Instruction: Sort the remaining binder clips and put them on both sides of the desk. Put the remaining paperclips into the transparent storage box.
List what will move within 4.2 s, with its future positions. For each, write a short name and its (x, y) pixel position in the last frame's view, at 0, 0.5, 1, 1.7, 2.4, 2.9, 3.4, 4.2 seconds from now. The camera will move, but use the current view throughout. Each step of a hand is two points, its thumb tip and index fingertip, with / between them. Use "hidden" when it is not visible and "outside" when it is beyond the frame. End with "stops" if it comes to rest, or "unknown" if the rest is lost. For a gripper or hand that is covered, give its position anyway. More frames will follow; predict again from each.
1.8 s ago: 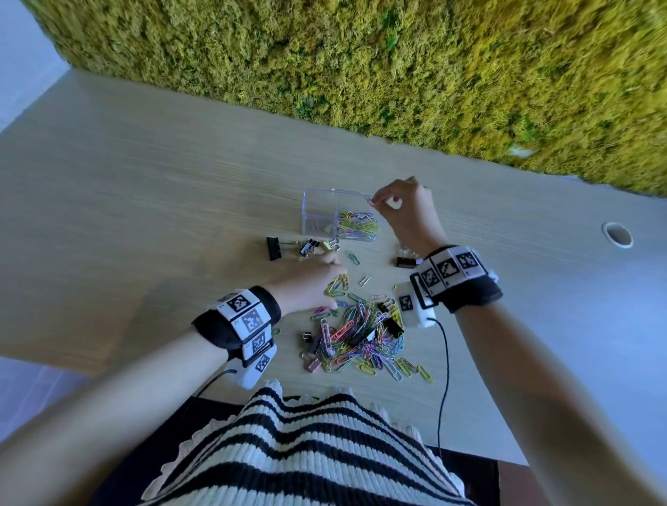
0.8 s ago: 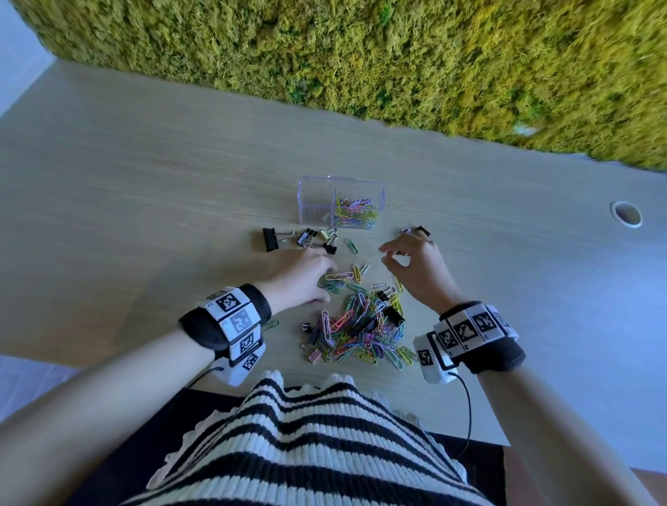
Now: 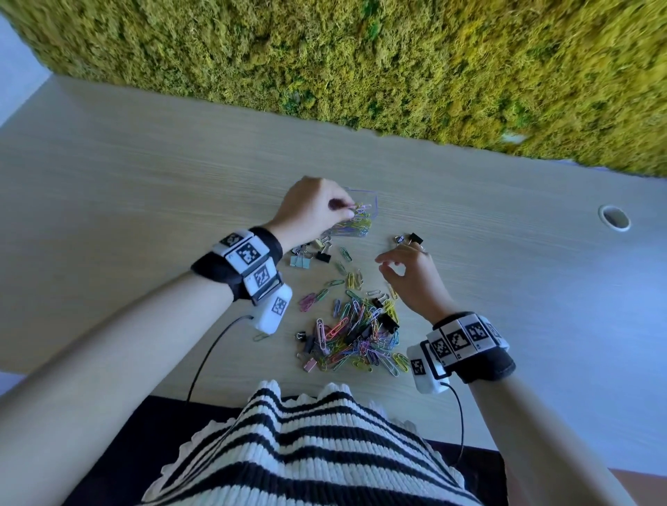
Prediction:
left hand: (353, 213)/(353, 208) (342, 223)/(336, 177) (331, 221)/(329, 173) (323, 287)/(323, 253) (333, 306)/(340, 271) (334, 298)/(330, 292) (313, 274)/(313, 270) (317, 293)/(320, 282)
right hand: (382, 265)/(375, 260) (374, 279)/(366, 260) (367, 297)/(347, 271) (345, 313)/(330, 275) (375, 293)/(379, 273) (342, 296)/(357, 286) (335, 298)/(340, 291) (360, 274)/(360, 271)

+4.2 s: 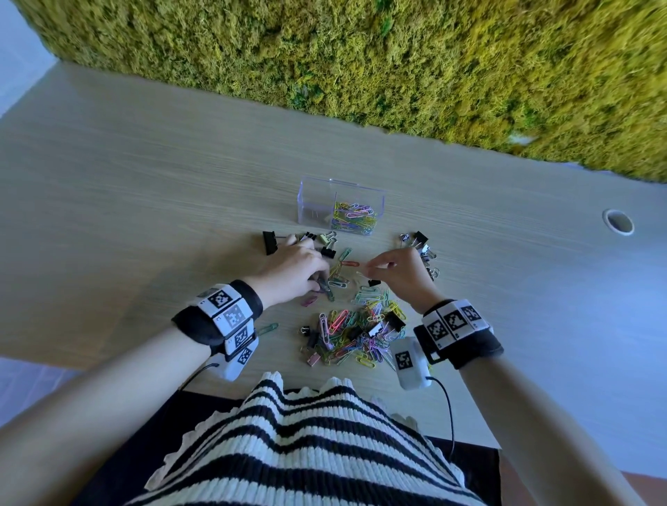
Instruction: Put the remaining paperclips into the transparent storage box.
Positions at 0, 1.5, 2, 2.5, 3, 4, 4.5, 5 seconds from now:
black binder clip: (394, 320) (394, 320) (394, 320) (394, 320) (394, 320) (394, 320) (378, 308) (382, 298)
small black binder clip: (373, 282) (373, 282) (373, 282) (372, 272) (381, 262) hidden hidden hidden
left hand: (321, 289)/(325, 277) (368, 202)/(366, 201) (335, 216)/(328, 210) (329, 268)/(327, 255) (319, 270)/(313, 261) (263, 337)/(261, 306) (320, 305)/(320, 298) (320, 353)/(321, 323)
right hand: (365, 270)/(366, 268) (350, 273)/(342, 279) (377, 200)/(375, 197) (366, 262)/(374, 250) (373, 266)/(375, 260) (388, 313)/(385, 275) (381, 307)/(382, 292) (381, 301)/(382, 291)

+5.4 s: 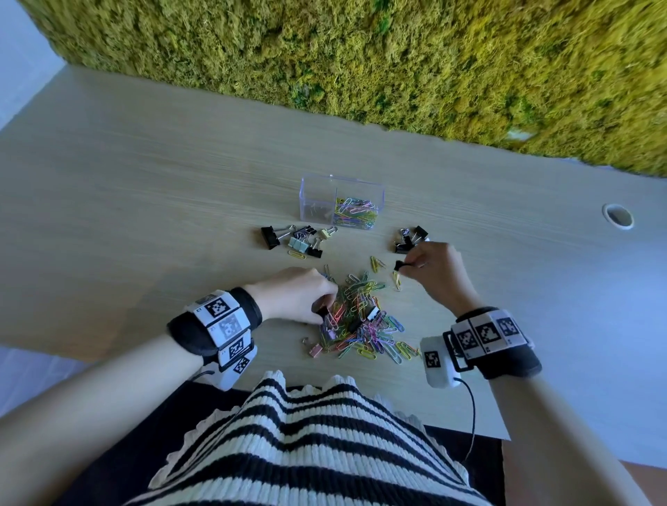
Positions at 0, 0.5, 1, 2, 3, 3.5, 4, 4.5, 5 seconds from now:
black binder clip: (400, 266) (408, 262) (417, 260) stops
small black binder clip: (323, 311) (302, 262) (272, 251) stops
bunch of colored paperclips: hidden hidden hidden hidden (364, 282) (379, 200) (351, 207) hidden hidden
left hand: (322, 319)/(323, 309) (301, 268)/(301, 262) (280, 252)/(284, 247) (317, 294)/(319, 285) (329, 278)/(336, 246) (347, 290)/(352, 247) (327, 295)/(339, 251) (339, 299)/(346, 265) (323, 283)/(323, 259)
right hand: (402, 272)/(408, 266) (391, 266)/(388, 253) (351, 279)/(315, 262) (363, 299)/(367, 282) (356, 288)/(352, 285) (378, 202)/(378, 198) (364, 202)/(362, 189) (352, 295)/(363, 250) (347, 284)/(345, 276)

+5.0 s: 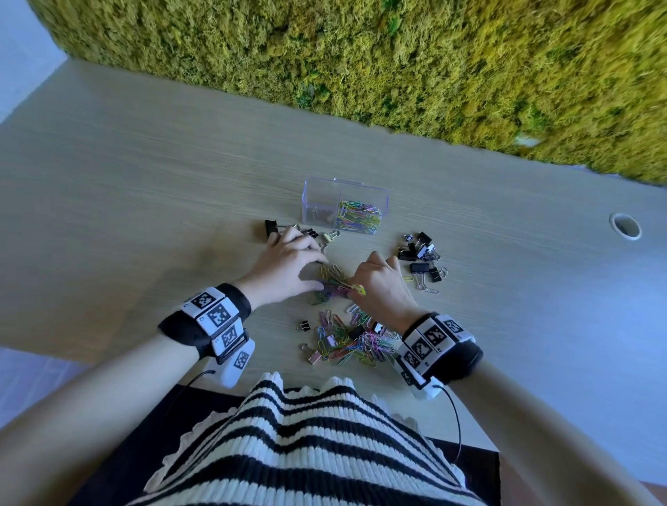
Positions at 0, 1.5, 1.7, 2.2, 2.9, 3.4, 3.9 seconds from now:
bunch of colored paperclips: (356, 289) (358, 209) hidden hidden hidden hidden hidden
left hand: (324, 289)/(325, 263) (317, 299)/(323, 270) (325, 294)/(330, 275) (340, 289)/(349, 256) (329, 319)/(333, 267) (322, 291)/(318, 258) (324, 288)/(323, 267)
right hand: (348, 291)/(347, 282) (386, 215)/(379, 202) (405, 275)/(396, 262) (386, 287)/(373, 270) (360, 306)/(368, 281) (343, 319)/(342, 271) (347, 288)/(340, 281)

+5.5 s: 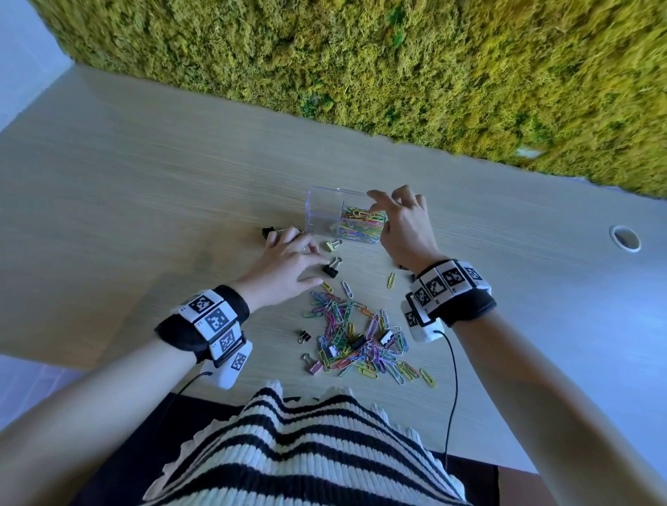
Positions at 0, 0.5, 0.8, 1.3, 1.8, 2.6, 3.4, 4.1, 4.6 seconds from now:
black binder clip: (359, 342) (359, 342) (360, 334) (363, 321) (312, 261) (304, 265) stops
black and white binder clip: (387, 337) (387, 337) (388, 335) (399, 320) (424, 265) (405, 277) stops
tiny black binder clip: (304, 336) (304, 336) (304, 336) (304, 336) (304, 336) (317, 323) (329, 314) (325, 304) (308, 270)
left hand: (323, 281)/(328, 258) (344, 331)/(339, 308) unknown
right hand: (396, 223)/(371, 190) (386, 313)/(381, 298) (382, 345)/(377, 328) (390, 321)/(387, 321) (420, 264)/(421, 262) (385, 323)/(379, 300) (368, 325)/(370, 307) (359, 338)/(363, 280) (352, 334)/(354, 288)

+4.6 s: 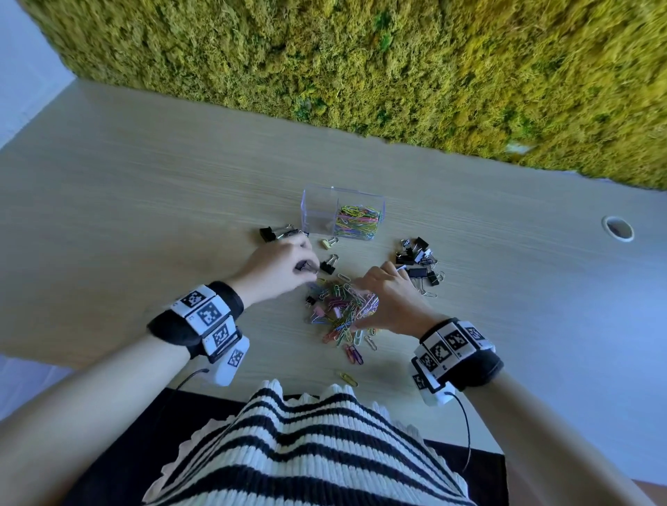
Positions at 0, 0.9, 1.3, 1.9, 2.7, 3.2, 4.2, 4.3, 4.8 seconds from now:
pink binder clip: (318, 311) (318, 311) (318, 311) (318, 311) (318, 311) (317, 308) (291, 276) (291, 276) hidden
bunch of colored paperclips: hidden hidden hidden hidden hidden (379, 309) (342, 293) (345, 292) (361, 280)
left hand: (316, 276)/(317, 268) (319, 217)/(320, 187) (320, 217)/(322, 186) (323, 229)/(321, 192) (312, 301)/(307, 292) (314, 312)/(318, 300) (291, 262)/(294, 250) (295, 260)/(298, 248) (336, 309)/(330, 293)
right hand: (350, 328)/(351, 284) (361, 285)/(361, 280) (360, 197)/(361, 191) (401, 281)/(391, 277) (343, 347)/(355, 270) (370, 324)/(380, 310) (333, 298)/(330, 285) (338, 297)/(335, 288) (356, 286)/(356, 280)

